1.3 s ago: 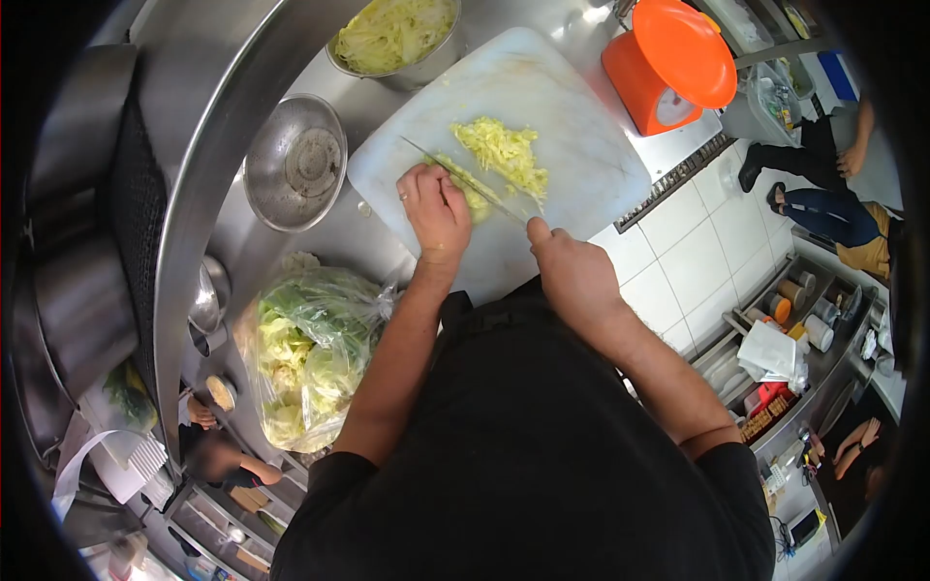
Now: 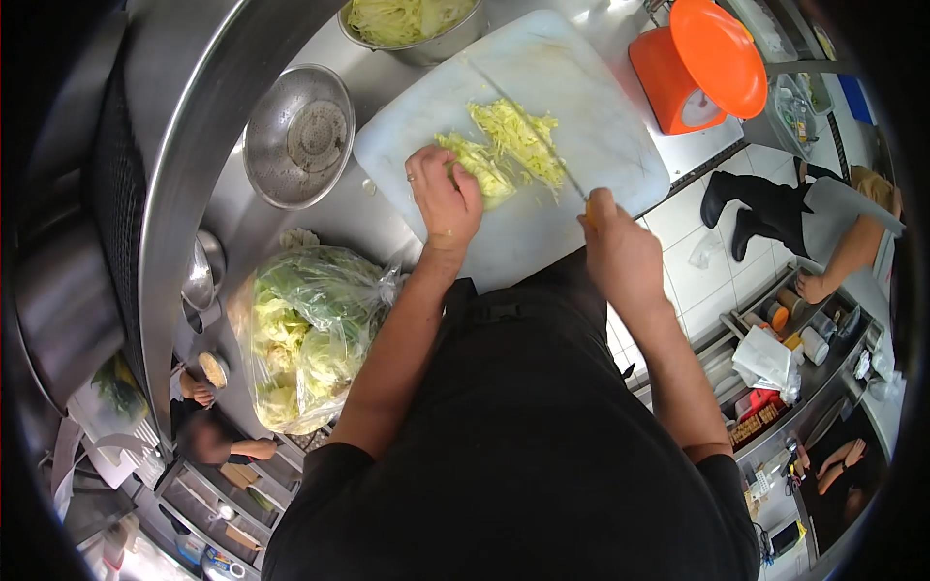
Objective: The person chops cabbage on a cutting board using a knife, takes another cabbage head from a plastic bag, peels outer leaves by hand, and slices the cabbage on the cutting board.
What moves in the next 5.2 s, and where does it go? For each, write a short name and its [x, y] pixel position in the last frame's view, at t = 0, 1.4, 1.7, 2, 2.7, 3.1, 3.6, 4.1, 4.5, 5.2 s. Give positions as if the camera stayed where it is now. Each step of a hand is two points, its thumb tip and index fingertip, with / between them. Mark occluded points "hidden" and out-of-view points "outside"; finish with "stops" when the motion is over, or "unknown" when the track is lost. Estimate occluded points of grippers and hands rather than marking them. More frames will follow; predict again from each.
knife with orange handle: [552, 153] [573, 128] [573, 128] [573, 128] [578, 126] [535, 200] [513, 210] [524, 190] [534, 227] [515, 214]
pale green cabbage wedge: [474, 171] [478, 196] stops
left hand: [460, 168]/[450, 152] [464, 199]/[469, 180] [463, 200]/[467, 181] [463, 199]/[468, 180] [470, 193]/[459, 182] [468, 191]/[463, 183] [470, 189]/[469, 181] [468, 182]/[466, 173] stops
right hand: [584, 222]/[600, 213] [505, 183]/[485, 149] [515, 170]/[493, 149] [586, 180]/[581, 182] [602, 193]/[616, 149] [575, 264]/[590, 245] [547, 265]/[563, 256] [562, 245]/[584, 235] [574, 288]/[591, 280] [560, 278]/[577, 269]

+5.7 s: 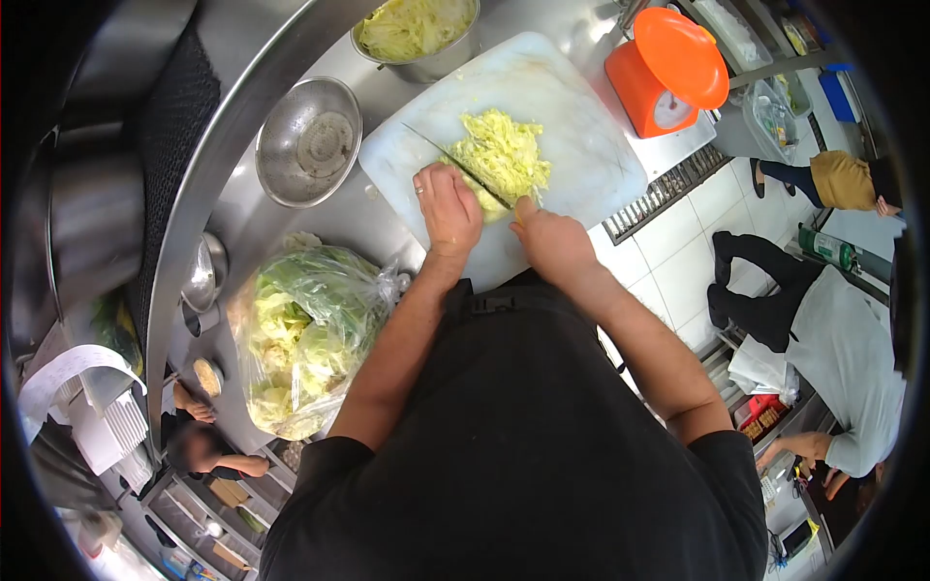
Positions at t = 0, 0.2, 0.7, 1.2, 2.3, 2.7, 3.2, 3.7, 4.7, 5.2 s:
knife with orange handle: [487, 187] [497, 190] [495, 200] [510, 180] [485, 188] [512, 191] [509, 204] [504, 176] [509, 173] [507, 203]
left hand: [458, 178]/[458, 172] [457, 180]/[457, 175] [458, 179]/[458, 174] [456, 189]/[452, 180] [457, 187]/[454, 176] [455, 187]/[450, 179] [457, 187]/[452, 177] [454, 189]/[448, 179] [462, 207]/[451, 187] [465, 195]/[457, 176]
right hand: [517, 228]/[532, 221] [534, 235]/[549, 228] [531, 248]/[544, 242] [539, 221]/[554, 209] [522, 230]/[536, 219] [550, 239]/[566, 229] [557, 253]/[569, 242] [548, 217]/[558, 203] [545, 214]/[558, 203] [555, 254]/[570, 241]

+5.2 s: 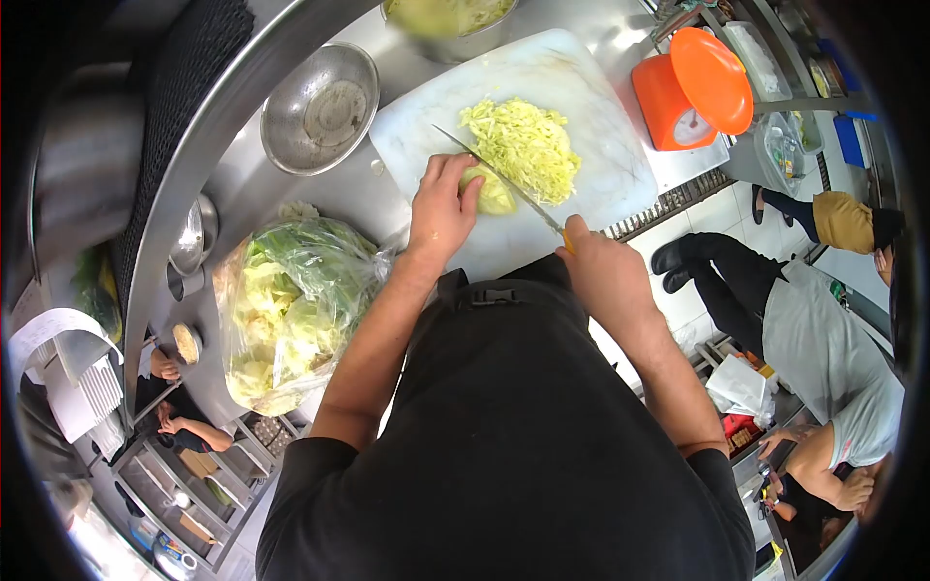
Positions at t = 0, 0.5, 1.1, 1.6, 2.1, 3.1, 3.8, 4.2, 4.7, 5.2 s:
knife with orange handle: [525, 196] [496, 170] [519, 194] [510, 177] [504, 185] [503, 185] [514, 200] [505, 185] [499, 188] [537, 169]
pile of shredded cabbage: [525, 147] [525, 147] [525, 147] [525, 147] [525, 147] [525, 147] [525, 147] [525, 147] [525, 147] [546, 139]
right hand: [564, 254]/[581, 243] [530, 212]/[543, 200] [558, 245]/[573, 233] [553, 226]/[569, 212] [540, 231]/[555, 215] [538, 235]/[550, 223] [552, 251]/[566, 240] [544, 233]/[558, 217] [532, 236]/[545, 223] [570, 222]/[586, 210]

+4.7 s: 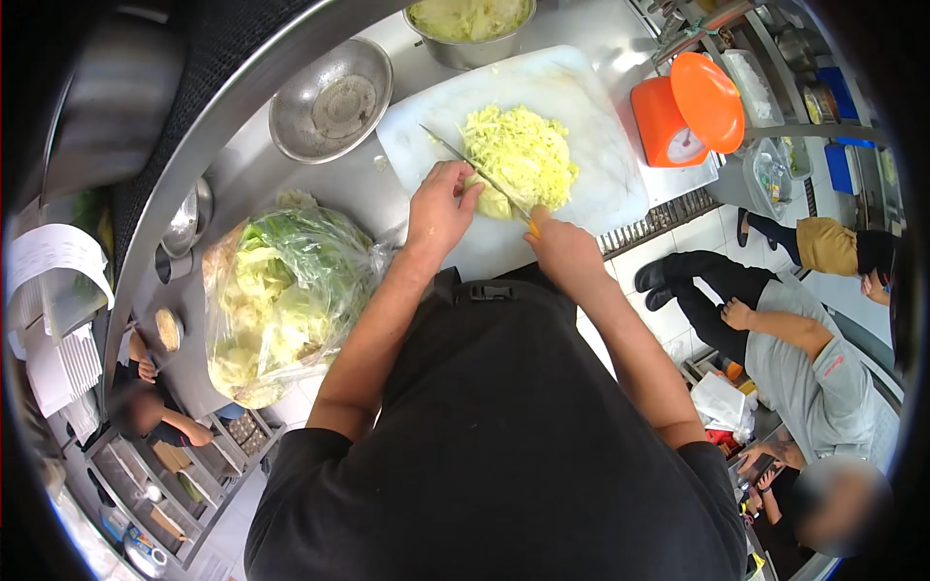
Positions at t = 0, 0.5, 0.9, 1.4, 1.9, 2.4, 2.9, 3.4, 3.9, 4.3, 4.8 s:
knife with orange handle: [500, 190] [537, 175] [543, 172] [531, 182] [527, 180] [528, 184] [519, 178] [510, 173] [512, 181] [517, 185] [508, 183]
pale green cabbage wedge: [487, 196] [497, 188] [508, 187] [507, 189] [508, 192] [508, 190] [505, 191] [500, 189] [493, 190] stops
pile of shredded cabbage: [522, 154] [547, 147] stops
left hand: [478, 189]/[468, 176] [494, 193]/[481, 169] [507, 184]/[484, 172] [500, 202]/[502, 183] [500, 202]/[503, 186] [503, 198]/[504, 180] [504, 198]/[506, 181] [502, 195]/[500, 176] [490, 196]/[493, 179] stops
right hand: [528, 238]/[542, 227] [565, 227]/[581, 216] [563, 221]/[580, 214] [555, 235]/[573, 228] [550, 232]/[566, 223] [550, 235]/[567, 227] [540, 232]/[556, 225] [533, 225]/[551, 213] [533, 241]/[553, 228] [538, 239]/[556, 221] [529, 237]/[549, 225]

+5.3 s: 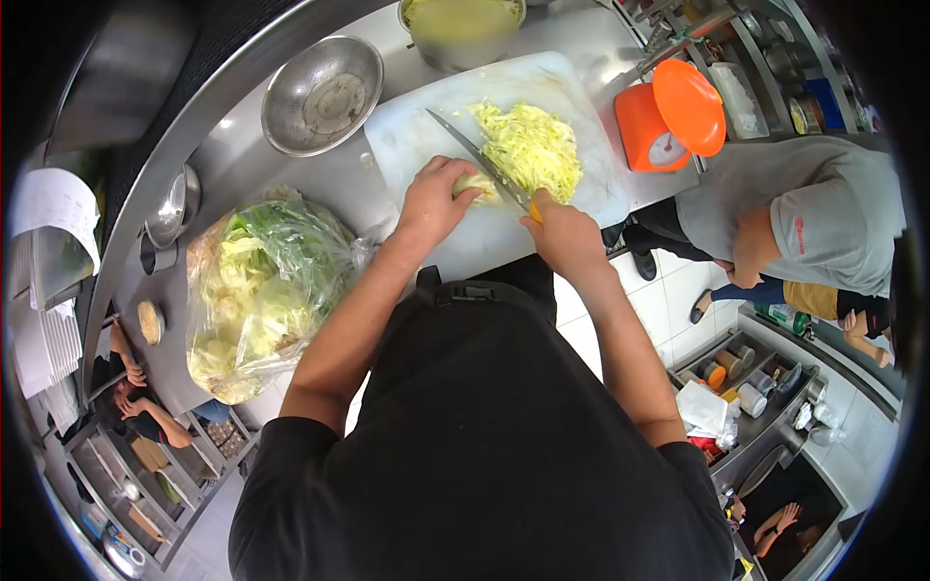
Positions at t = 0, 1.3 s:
knife with orange handle: [501, 177] [476, 170]
right hand: [526, 220]/[542, 208] [503, 222]/[520, 210]

